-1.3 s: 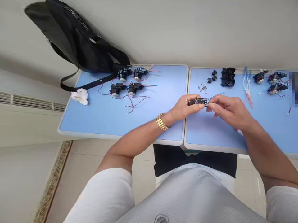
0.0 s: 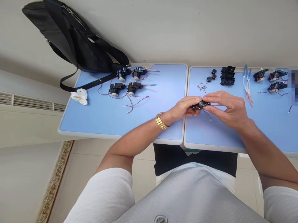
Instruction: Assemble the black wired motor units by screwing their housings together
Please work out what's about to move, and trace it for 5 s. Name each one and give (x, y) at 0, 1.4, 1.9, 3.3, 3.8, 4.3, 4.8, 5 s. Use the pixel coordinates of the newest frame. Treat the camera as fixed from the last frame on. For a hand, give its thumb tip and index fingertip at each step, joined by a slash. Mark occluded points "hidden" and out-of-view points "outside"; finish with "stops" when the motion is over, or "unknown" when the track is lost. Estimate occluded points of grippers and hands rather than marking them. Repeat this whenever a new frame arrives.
left hand: (204, 98)/(199, 108) (207, 105)/(204, 111) (208, 108)/(204, 112) (208, 108)/(206, 113) (207, 109)/(206, 113) (207, 110)/(206, 113) stops
right hand: (205, 107)/(200, 100) (207, 107)/(204, 104) (208, 107)/(205, 108) (209, 107)/(208, 109) stops

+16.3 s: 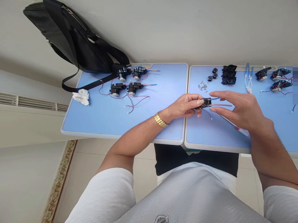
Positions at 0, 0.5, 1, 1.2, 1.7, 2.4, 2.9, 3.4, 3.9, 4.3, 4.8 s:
left hand: (207, 101)/(204, 106) (207, 102)/(205, 106) (208, 104)/(206, 105) (210, 108)/(208, 106) (209, 109)/(208, 105) (209, 110)/(208, 104) (208, 111)/(208, 107) (208, 111)/(208, 107) (208, 105)/(206, 104) (207, 104)/(206, 106) (209, 107)/(205, 109)
right hand: (211, 108)/(208, 98) (213, 103)/(216, 108) (211, 105)/(215, 108) (207, 105)/(217, 103) (206, 105)/(206, 99) (206, 108)/(209, 101) (206, 110)/(210, 103) (206, 110)/(210, 104) (208, 105)/(208, 103) (207, 108)/(206, 104) (208, 110)/(206, 108)

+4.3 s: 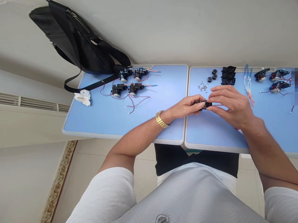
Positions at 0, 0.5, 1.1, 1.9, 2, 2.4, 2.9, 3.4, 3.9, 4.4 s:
left hand: (207, 104)/(206, 107) (209, 107)/(205, 110) (208, 111)/(205, 110) (208, 109)/(207, 107) (207, 108)/(207, 107) (207, 107)/(207, 108) (207, 102)/(203, 107) (206, 101)/(201, 107) (208, 107)/(204, 108) (208, 108)/(204, 108)
right hand: (207, 108)/(205, 105) (207, 110)/(206, 109) (207, 110)/(204, 110) (206, 107)/(208, 103) (206, 107)/(209, 103) (205, 107)/(209, 104) (207, 104)/(207, 99) (208, 106)/(205, 100) (208, 101)/(211, 106) (209, 104)/(209, 97)

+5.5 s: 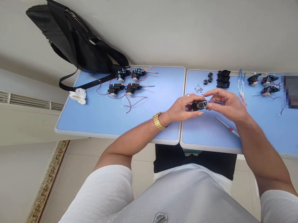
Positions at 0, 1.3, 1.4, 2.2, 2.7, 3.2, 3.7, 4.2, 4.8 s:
black wired motor unit: (197, 106) (198, 108) (199, 110) (202, 111) (199, 110) (198, 112) stops
clear-handled screwdriver: (228, 127) (228, 127) (228, 127) (233, 130) (228, 96) (224, 103) (220, 106) (213, 114) (217, 110)
left hand: (203, 116)/(205, 102) (204, 115)/(205, 107) (205, 117)/(207, 108) (207, 110)/(209, 109) (205, 118)/(209, 109) (204, 120)/(208, 111) (205, 120)/(208, 113) (206, 121)/(207, 116) (205, 121)/(208, 116)
right hand: (205, 105)/(204, 97) (206, 102)/(203, 98) (218, 96)/(214, 92) (236, 131)/(238, 132) (226, 94)/(231, 91) (217, 102)/(216, 105) (212, 104)/(211, 108) (205, 115)/(206, 119) (208, 109)/(209, 113)

